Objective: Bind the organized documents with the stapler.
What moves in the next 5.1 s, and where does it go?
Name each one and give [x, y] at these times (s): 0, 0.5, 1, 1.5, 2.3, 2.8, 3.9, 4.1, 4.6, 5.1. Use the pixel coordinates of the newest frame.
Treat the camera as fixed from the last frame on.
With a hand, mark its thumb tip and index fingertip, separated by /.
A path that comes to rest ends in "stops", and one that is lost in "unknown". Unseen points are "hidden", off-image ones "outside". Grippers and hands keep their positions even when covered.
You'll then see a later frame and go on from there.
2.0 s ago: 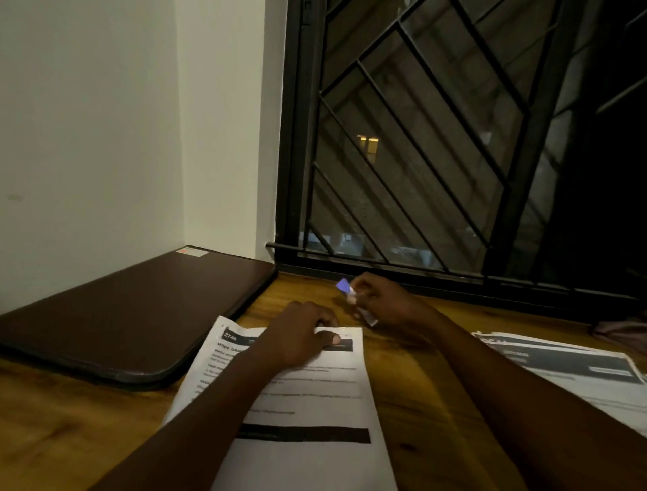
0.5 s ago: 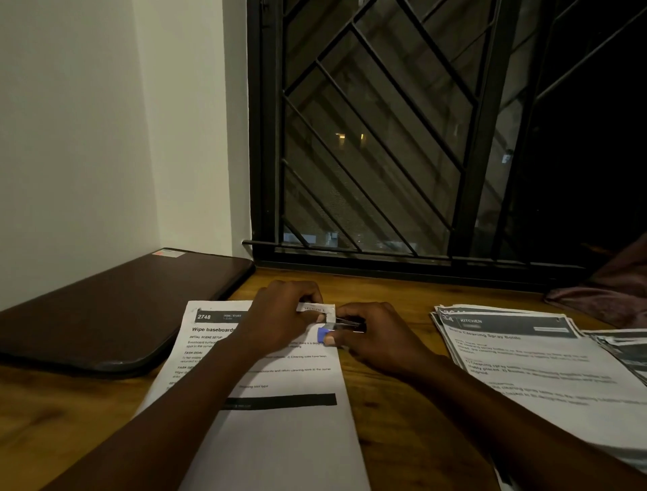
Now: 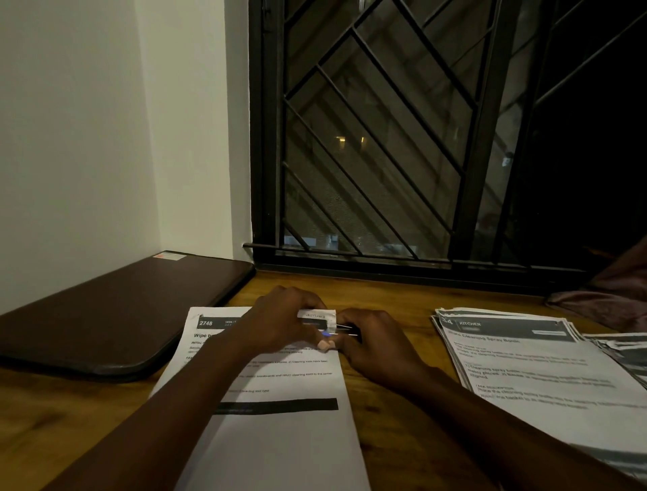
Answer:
small blue and black stapler: [340, 330] [339, 333] [340, 333] [344, 339] hidden hidden [446, 331] hidden hidden hidden
paper set with thin black stripe (2748): [269, 397] [270, 398] [271, 398] [275, 397] [274, 385] [294, 333] [321, 343] stops
paper set headed 34 Kitchen: [541, 385] [541, 385] [541, 385] [541, 385] [541, 385] [541, 385] [541, 385] [632, 409] [599, 419] [608, 364]
left hand: [328, 336]/[329, 314] [328, 340]/[327, 324] [329, 335]/[332, 325] [332, 348]/[334, 318] [318, 295]/[317, 296] [285, 318]/[292, 276] [439, 310]/[432, 301] [483, 321]/[486, 319] [498, 338]/[481, 333] [485, 305]/[470, 275]
right hand: [323, 335]/[325, 327] [327, 336]/[329, 326] [333, 332]/[333, 325] [324, 350]/[326, 328] [323, 372]/[322, 369] [349, 310]/[358, 309] [580, 341]/[589, 340] [591, 368]/[596, 351] [576, 371]/[592, 341] [590, 319]/[572, 320]

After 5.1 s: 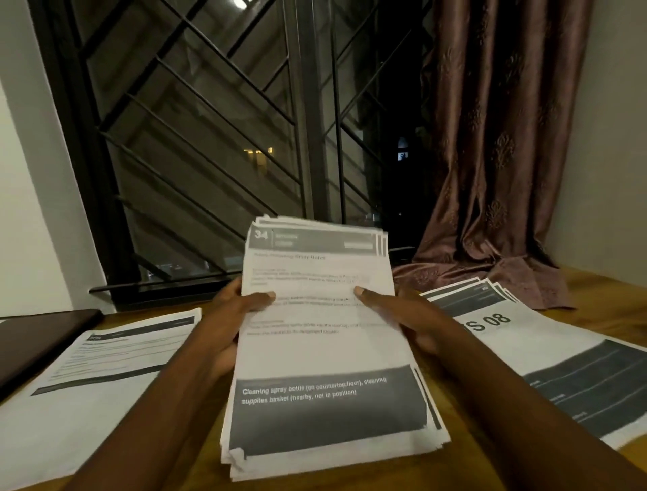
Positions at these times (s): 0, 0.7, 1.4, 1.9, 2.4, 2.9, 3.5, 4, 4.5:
paper set headed 34 Kitchen: [323, 334] [277, 290] [275, 260] [291, 326] [299, 384] [299, 384] [299, 384] [304, 378] [304, 379]
left hand: [279, 303]/[275, 278] [222, 182]/[214, 158] [215, 205]/[223, 190] [218, 279]/[241, 260] [242, 329]/[250, 318] [240, 331]/[246, 322] stops
right hand: [356, 294]/[353, 297] [315, 188]/[315, 169] [316, 168]/[310, 155] [310, 242]/[302, 230] [334, 299]/[337, 303] [332, 294]/[340, 291] [294, 320]/[303, 336] [325, 299]/[344, 279] [331, 294]/[332, 292]

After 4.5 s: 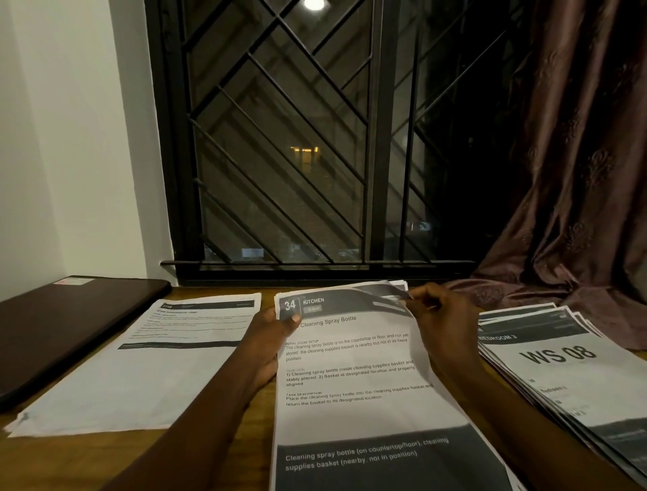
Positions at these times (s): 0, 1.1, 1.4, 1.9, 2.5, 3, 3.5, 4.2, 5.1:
right hand: [401, 298]/[402, 296] [397, 299]/[409, 298] [402, 299]/[406, 298] [379, 302]/[390, 302] [397, 296]/[407, 293] [385, 310]/[409, 287] [398, 300]/[407, 279] [386, 298]/[406, 289] [395, 315]/[392, 317]

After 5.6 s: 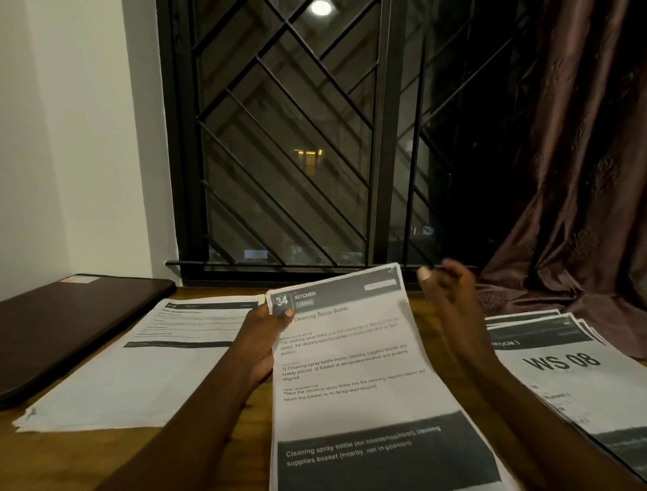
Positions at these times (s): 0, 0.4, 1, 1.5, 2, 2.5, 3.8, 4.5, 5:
small blue and black stapler: hidden hidden hidden hidden hidden hidden [305, 334] [321, 292] [397, 339]
paper set headed 34 Kitchen: [354, 370] [360, 317] [335, 278] [338, 258] [340, 302] [321, 388] [343, 433] [338, 428] [330, 419]
left hand: [297, 316]/[301, 306] [298, 286]/[306, 274] [299, 230]/[293, 217] [298, 239]/[302, 220] [297, 278]/[310, 256] [284, 365]/[297, 345] [374, 339]/[377, 332] [365, 341]/[370, 338] [358, 330]/[356, 337]
right hand: [419, 274]/[436, 261] [397, 290]/[389, 282] [379, 212]/[389, 192] [383, 191]/[383, 180] [375, 231]/[364, 228] [366, 311]/[358, 316] [315, 330]/[296, 318] [319, 289]/[314, 285] [388, 354]/[380, 331]

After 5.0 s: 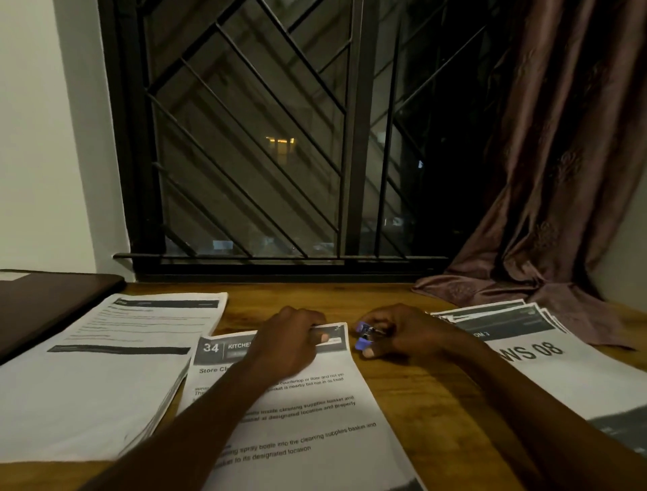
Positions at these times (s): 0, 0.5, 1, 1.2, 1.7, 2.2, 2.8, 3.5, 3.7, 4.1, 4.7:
small blue and black stapler: [370, 336] [360, 347] [351, 344] [361, 340] [354, 345] [356, 348] [356, 351] [342, 347] [346, 349] [347, 351] [352, 347]
paper set headed 34 Kitchen: [298, 425] [295, 423] [298, 425] [299, 427] [298, 430] [299, 427] [295, 428] [296, 437] [297, 439] [301, 440] [299, 447]
left hand: [328, 327]/[327, 335] [332, 324]/[329, 331] [331, 325]/[328, 334] [355, 350]/[341, 326] [349, 348]/[336, 335] [350, 363]/[341, 327] [319, 340]/[318, 338] [327, 342]/[319, 342] [327, 345]/[326, 336] [330, 346]/[330, 339] [330, 350]/[328, 342]
right hand: [360, 352]/[352, 328] [353, 359]/[342, 338] [341, 358]/[344, 344] [344, 357]/[342, 343] [345, 352]/[346, 347] [345, 361]/[344, 346] [351, 358]/[340, 323] [337, 349]/[326, 332] [343, 358]/[335, 346] [346, 360]/[330, 339] [348, 361]/[338, 347]

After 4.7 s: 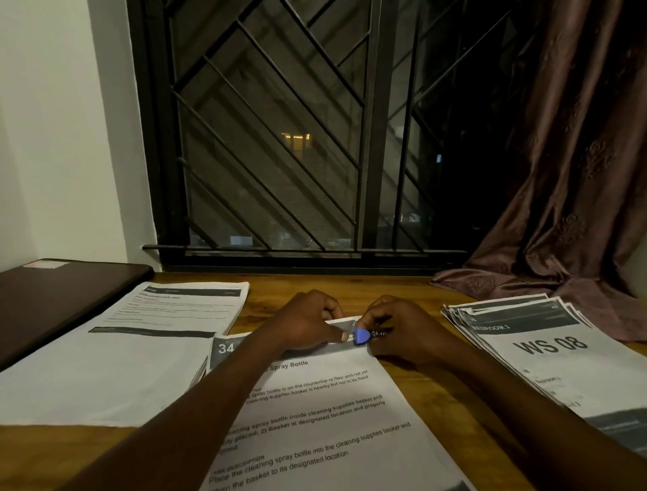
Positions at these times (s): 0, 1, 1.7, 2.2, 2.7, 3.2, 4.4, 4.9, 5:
small blue and black stapler: [370, 334] [388, 332] [380, 313] [371, 331] [370, 326] [366, 323] hidden [404, 339] [404, 339]
paper set headed 34 Kitchen: [318, 427] [330, 428] [325, 428] [333, 428] [335, 429] [339, 426] [350, 314] [142, 323] [137, 337]
left hand: [348, 337]/[346, 329] [359, 327]/[346, 325] [350, 337]/[351, 322] [354, 336]/[346, 324] [355, 339]/[349, 317] [371, 337]/[357, 323] [302, 198]/[274, 160] [99, 300]/[109, 275] [89, 312]/[99, 290]
right hand: [366, 348]/[356, 334] [393, 352]/[373, 331] [379, 318]/[367, 303] [367, 336]/[355, 322] [368, 329]/[358, 315] [369, 321]/[359, 314] [366, 263]/[356, 266] [216, 301]/[217, 296] [214, 308]/[220, 302]

